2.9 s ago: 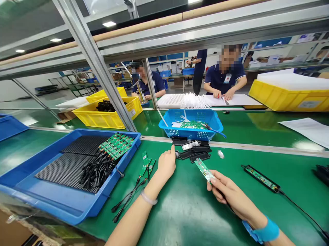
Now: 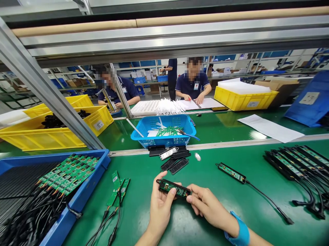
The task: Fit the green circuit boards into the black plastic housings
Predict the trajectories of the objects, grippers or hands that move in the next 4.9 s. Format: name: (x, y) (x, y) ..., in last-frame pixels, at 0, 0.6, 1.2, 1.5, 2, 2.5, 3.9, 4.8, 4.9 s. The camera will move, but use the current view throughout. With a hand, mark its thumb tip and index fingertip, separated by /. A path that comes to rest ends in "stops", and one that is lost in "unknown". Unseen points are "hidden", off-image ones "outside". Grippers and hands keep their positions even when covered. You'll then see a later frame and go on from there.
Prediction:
green circuit board with cable: (174, 189) (184, 221) (185, 222) (183, 225) (179, 196) (184, 193) (229, 178) stops
black plastic housing: (174, 190) (185, 222) (185, 223) (183, 227) (178, 198) (183, 195) (228, 180) stops
green circuit board with cable: (116, 180) (116, 180) (116, 180) (116, 180) (116, 180) (116, 180) (185, 178) (186, 183) (184, 182)
black plastic housing: hidden hidden hidden hidden hidden hidden (160, 164) (161, 195) (169, 193)
left hand: (175, 187)/(166, 174) (188, 214)/(187, 188) (188, 215)/(188, 188) (188, 215)/(194, 198) (177, 187)/(174, 180) (178, 186)/(178, 181) (156, 170)/(156, 166) (166, 188)/(163, 177) (170, 186)/(167, 177)
right hand: (186, 195)/(186, 201) (187, 201)/(181, 199) (187, 204)/(184, 206) (187, 201)/(187, 208) (196, 159)/(196, 164) (192, 200)/(185, 186) (191, 189)/(188, 188) (193, 190)/(187, 182) (192, 193)/(188, 183)

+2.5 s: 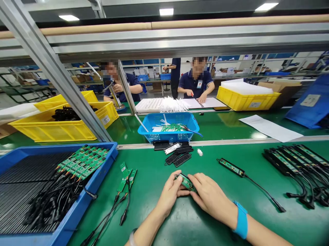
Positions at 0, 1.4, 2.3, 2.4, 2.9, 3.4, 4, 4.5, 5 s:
green circuit board with cable: (187, 182) (229, 171) stops
black plastic housing: (187, 184) (229, 172) stops
green circuit board with cable: (124, 171) (189, 171) (189, 173) (186, 172) (182, 178) (181, 182) (177, 177) (178, 178) (179, 179)
black plastic housing: hidden (166, 156) (167, 182) (174, 179) (181, 178) (179, 182) (177, 178) (177, 179) (179, 179)
left hand: (182, 175)/(181, 172) (161, 162)/(161, 159) (171, 177)/(168, 168) (175, 175)/(172, 168) (177, 176)/(171, 161) (182, 178)/(172, 166) (177, 173)/(170, 166) (178, 175)/(171, 168) (178, 177)/(171, 169)
right hand: (195, 188)/(188, 176) (195, 178)/(191, 178) (197, 178)/(190, 172) (195, 181)/(191, 173) (193, 184)/(190, 179) (188, 186)/(184, 177) (188, 188)/(191, 190) (188, 186)/(193, 198) (189, 182)/(190, 190)

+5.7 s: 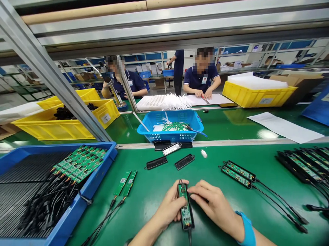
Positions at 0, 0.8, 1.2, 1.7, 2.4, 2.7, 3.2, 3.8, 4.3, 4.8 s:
green circuit board with cable: (185, 206) (186, 217) (182, 192) (181, 188) (236, 183) stops
black plastic housing: (186, 206) (186, 218) (182, 193) (180, 189) (235, 184) stops
green circuit board with cable: (129, 184) (129, 184) (129, 184) (129, 184) (129, 184) (122, 185) (191, 175) (187, 178) (183, 181) (182, 184)
black plastic housing: (157, 163) (157, 163) (157, 163) (157, 163) (157, 163) (157, 163) (159, 161) (178, 177) (182, 183) (182, 185)
left hand: (186, 201)/(188, 183) (188, 211)/(193, 205) (184, 188)/(182, 177) (177, 178)/(179, 178) (139, 205)/(145, 196) (115, 204)/(117, 202) (152, 167)/(157, 159) (175, 179)/(173, 169) (176, 179)/(172, 161) (181, 181)/(171, 164)
right hand: (193, 196)/(187, 196) (190, 200)/(190, 205) (204, 154)/(203, 158) (185, 201)/(179, 182) (205, 191)/(200, 183) (179, 209)/(175, 207) (196, 180)/(188, 183) (195, 191)/(191, 179) (195, 192)/(188, 181) (195, 194)/(187, 182)

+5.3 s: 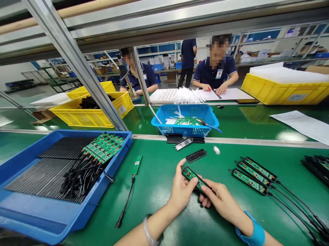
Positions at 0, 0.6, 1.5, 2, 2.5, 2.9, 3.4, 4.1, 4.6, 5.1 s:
green circuit board with cable: (195, 180) (190, 174) (192, 177) (197, 200) (196, 203) (192, 189) (191, 185) (253, 185) (248, 190) (248, 190)
black plastic housing: (194, 181) (189, 175) (191, 178) (198, 201) (197, 204) (193, 190) (191, 186) (253, 187) (248, 191) (248, 191)
green circuit board with cable: (137, 165) (137, 165) (137, 165) (137, 165) (137, 165) (137, 165) (137, 165) (137, 159) (180, 160) (201, 169)
black plastic housing: (196, 156) (196, 156) (196, 156) (196, 156) (196, 156) (196, 156) (196, 156) (196, 156) (189, 161) (181, 168)
left hand: (198, 177)/(185, 160) (192, 171)/(181, 158) (195, 175)/(186, 159) (200, 197)/(203, 176) (199, 200)/(204, 180) (197, 187)/(195, 174) (188, 167)/(188, 172) (142, 163)/(137, 161) (181, 165)/(178, 156) (185, 172)/(184, 159)
right hand: (199, 184)/(192, 177) (199, 188)/(207, 202) (198, 188)/(206, 197) (202, 188)/(195, 183) (201, 190)/(197, 191) (211, 163)/(211, 167) (196, 179)/(195, 173) (245, 189)/(234, 180) (191, 176)/(186, 168) (206, 178)/(208, 187)

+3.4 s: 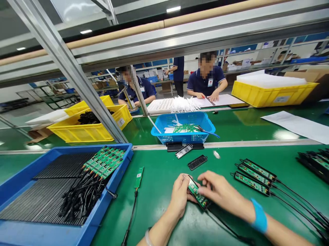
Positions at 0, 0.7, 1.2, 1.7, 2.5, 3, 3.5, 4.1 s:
green circuit board with cable: (197, 193) (257, 188) (253, 192) stops
black plastic housing: (197, 194) (257, 189) (253, 194) stops
green circuit board with cable: (139, 178) (140, 171) (183, 168) (204, 175) (199, 180) (197, 182) stops
black plastic housing: (197, 163) (197, 163) (193, 168) (185, 176) (198, 181) (196, 183) stops
left hand: (191, 174)/(192, 180) (145, 174)/(140, 172) (184, 173)/(181, 164) (189, 180)/(186, 166) (193, 178)/(188, 166) (200, 181)/(186, 166) (202, 181)/(188, 168) (203, 183)/(186, 167)
right hand: (201, 186)/(199, 180) (250, 192)/(238, 184) (196, 183)/(190, 175) (210, 183)/(213, 193) (210, 192)/(205, 181) (207, 194)/(203, 181) (202, 190)/(196, 191) (203, 189)/(196, 186)

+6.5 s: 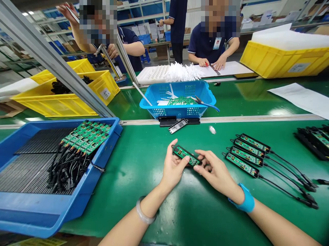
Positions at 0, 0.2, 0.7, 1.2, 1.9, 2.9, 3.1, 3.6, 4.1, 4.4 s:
green circuit board with cable: (187, 156) (188, 160) (184, 156) (184, 157) (184, 157) (184, 160) (185, 159) (191, 181) (191, 186) (190, 185)
black plastic housing: (187, 158) (187, 162) (183, 158) (183, 159) (184, 158) (184, 161) (184, 161) (192, 182) (191, 187) (190, 186)
left hand: (192, 156)/(178, 141) (195, 159)/(183, 144) (187, 154)/(173, 139) (188, 156)/(173, 139) (186, 155)/(172, 140) (188, 158)/(174, 143) (187, 158)/(175, 143) (196, 178)/(197, 155) (195, 182)/(197, 158) (194, 182)/(196, 158)
right hand: (195, 165)/(193, 154) (193, 166)/(187, 167) (192, 170)/(196, 170) (195, 168)/(197, 173) (199, 166)/(193, 154) (197, 166)/(194, 169) (196, 166)/(197, 173) (197, 171)/(190, 169) (198, 176)/(191, 175) (196, 173)/(191, 175)

